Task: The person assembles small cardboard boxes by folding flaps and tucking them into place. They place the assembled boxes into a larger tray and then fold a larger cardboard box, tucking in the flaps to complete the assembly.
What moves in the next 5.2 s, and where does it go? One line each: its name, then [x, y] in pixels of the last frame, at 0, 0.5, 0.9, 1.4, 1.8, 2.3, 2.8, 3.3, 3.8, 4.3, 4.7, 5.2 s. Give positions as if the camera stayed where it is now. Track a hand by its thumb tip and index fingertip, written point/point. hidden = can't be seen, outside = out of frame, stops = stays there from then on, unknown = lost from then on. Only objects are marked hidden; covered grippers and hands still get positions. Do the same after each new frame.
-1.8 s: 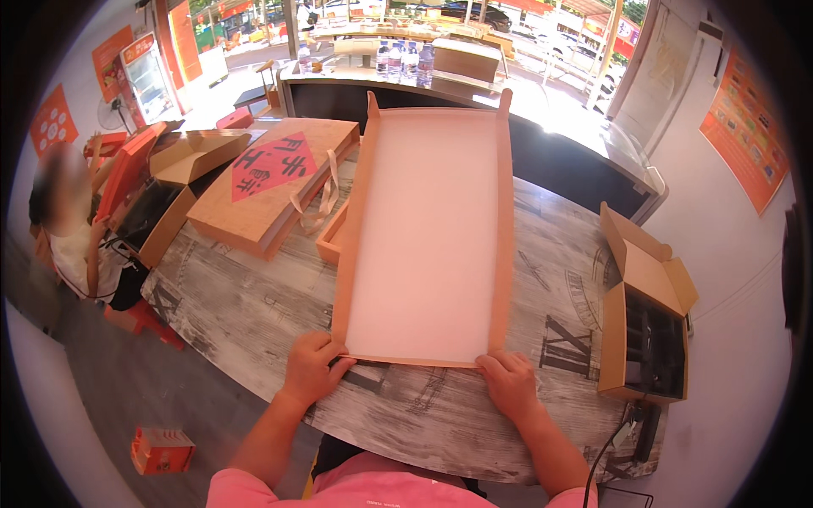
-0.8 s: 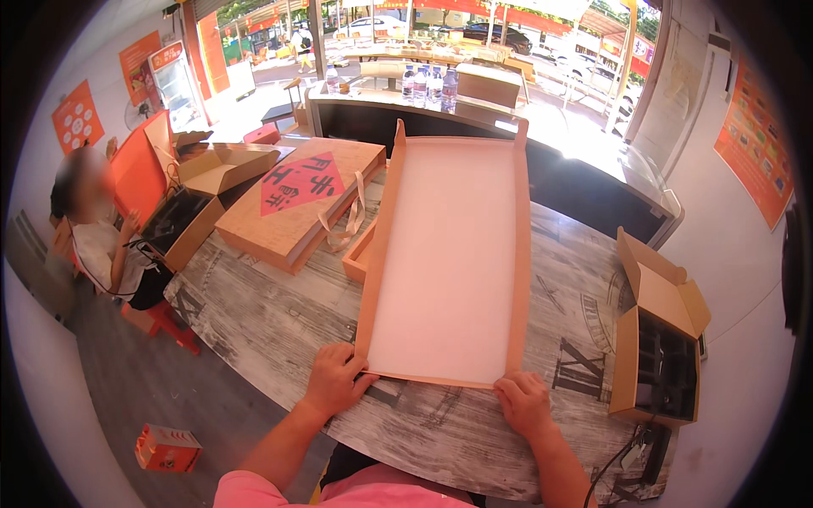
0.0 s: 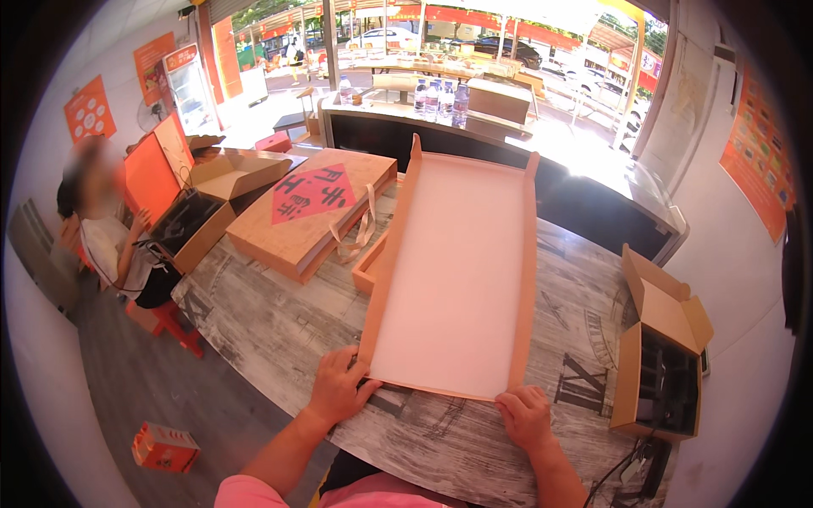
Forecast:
large kraft cardboard box lid with white interior: [456, 271] [461, 280] [455, 287] [444, 288] [446, 306] [450, 334] [448, 335] [453, 336] [449, 341] [449, 335] [449, 344] [462, 342]
left hand: [380, 382]/[368, 371] [383, 380]/[375, 371] [424, 401]/[410, 384] [434, 416]/[412, 402] [407, 444]/[388, 424] [371, 444]/[339, 423] [362, 414]/[338, 409] [331, 366]/[316, 341] [306, 348]/[308, 318] [322, 279]/[331, 255] [366, 239]/[374, 234] [416, 222]/[419, 224]
right hand: [498, 403]/[501, 401] [491, 407]/[497, 403] [468, 416]/[475, 409] [450, 411]/[457, 401] [528, 340]/[529, 330] [576, 328]/[569, 321] [576, 344]/[586, 326] [573, 375]/[576, 360] [559, 408]/[572, 386] [574, 459]/[534, 425] [483, 471]/[465, 461] [441, 464]/[419, 457]

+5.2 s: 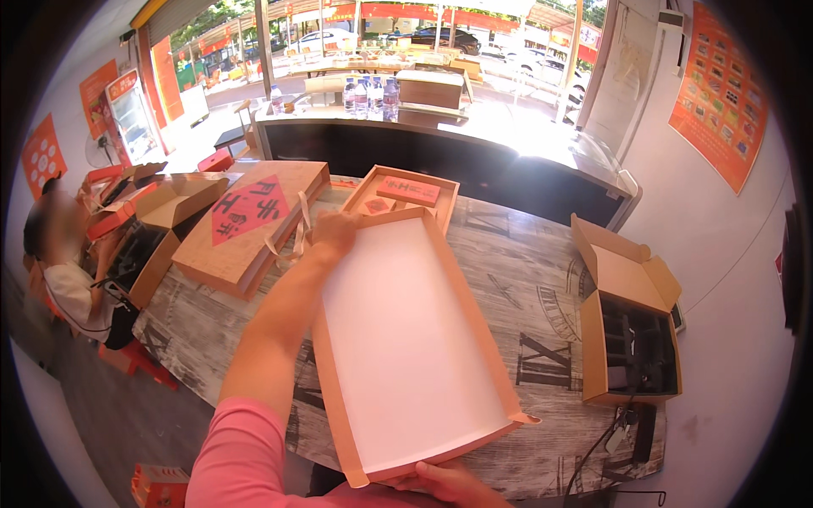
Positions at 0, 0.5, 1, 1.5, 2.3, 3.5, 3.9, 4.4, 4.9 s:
large kraft cardboard box lid with white interior: [409, 337] [394, 328] [373, 311] [378, 322] [378, 304] [375, 303] [372, 303] stops
left hand: [349, 223]/[352, 225] [350, 224]/[355, 208] [268, 348]/[259, 322] [307, 418]/[293, 390] [305, 412]/[302, 395] [318, 419]/[317, 412] [319, 419]/[316, 412] [314, 417]/[308, 412] [315, 417]/[307, 413]
right hand: [410, 462]/[389, 458] [384, 455]/[364, 452] [341, 423]/[330, 425] [463, 449]/[476, 427] [466, 419]/[468, 406] [453, 417]/[451, 413] [457, 415]/[455, 412] [451, 417]/[440, 414] [440, 423]/[436, 420]

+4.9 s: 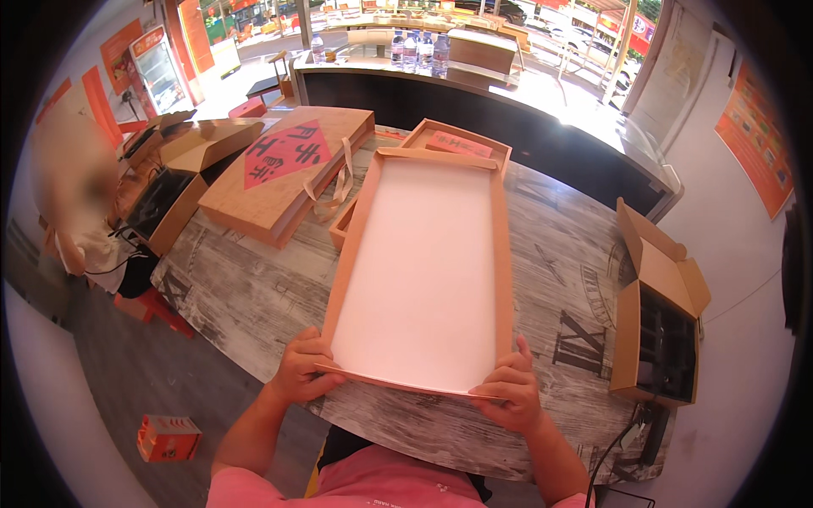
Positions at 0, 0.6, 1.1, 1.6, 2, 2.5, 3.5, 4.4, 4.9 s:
large kraft cardboard box lid with white interior: [423, 267] [422, 266] [423, 262] [427, 256] [427, 249] stops
left hand: [346, 379]/[338, 373] [346, 378]/[337, 373] [348, 375]/[339, 368] [348, 378]/[336, 365] [350, 377]/[339, 368] [348, 377]/[342, 373] [356, 373]/[353, 371] stops

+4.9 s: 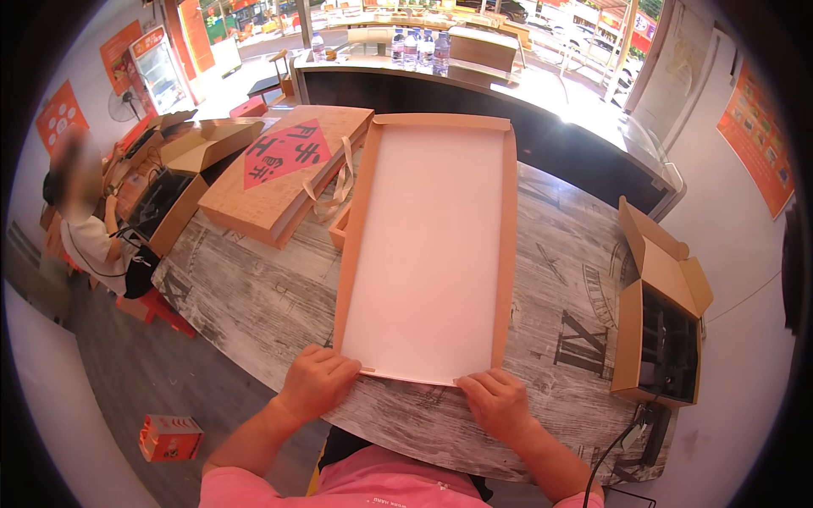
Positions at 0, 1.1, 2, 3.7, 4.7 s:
large kraft cardboard box lid with white interior: [429, 244] [430, 244] [430, 244] [465, 274] [489, 305]
left hand: [350, 372]/[353, 370] [354, 368]/[354, 363] [355, 366]/[354, 364] [457, 418]/[465, 365] [293, 207]/[310, 163]
right hand: [469, 389]/[465, 382] [469, 386]/[469, 379] [475, 385]/[465, 376] [476, 398]/[469, 394] [650, 406]/[663, 378]

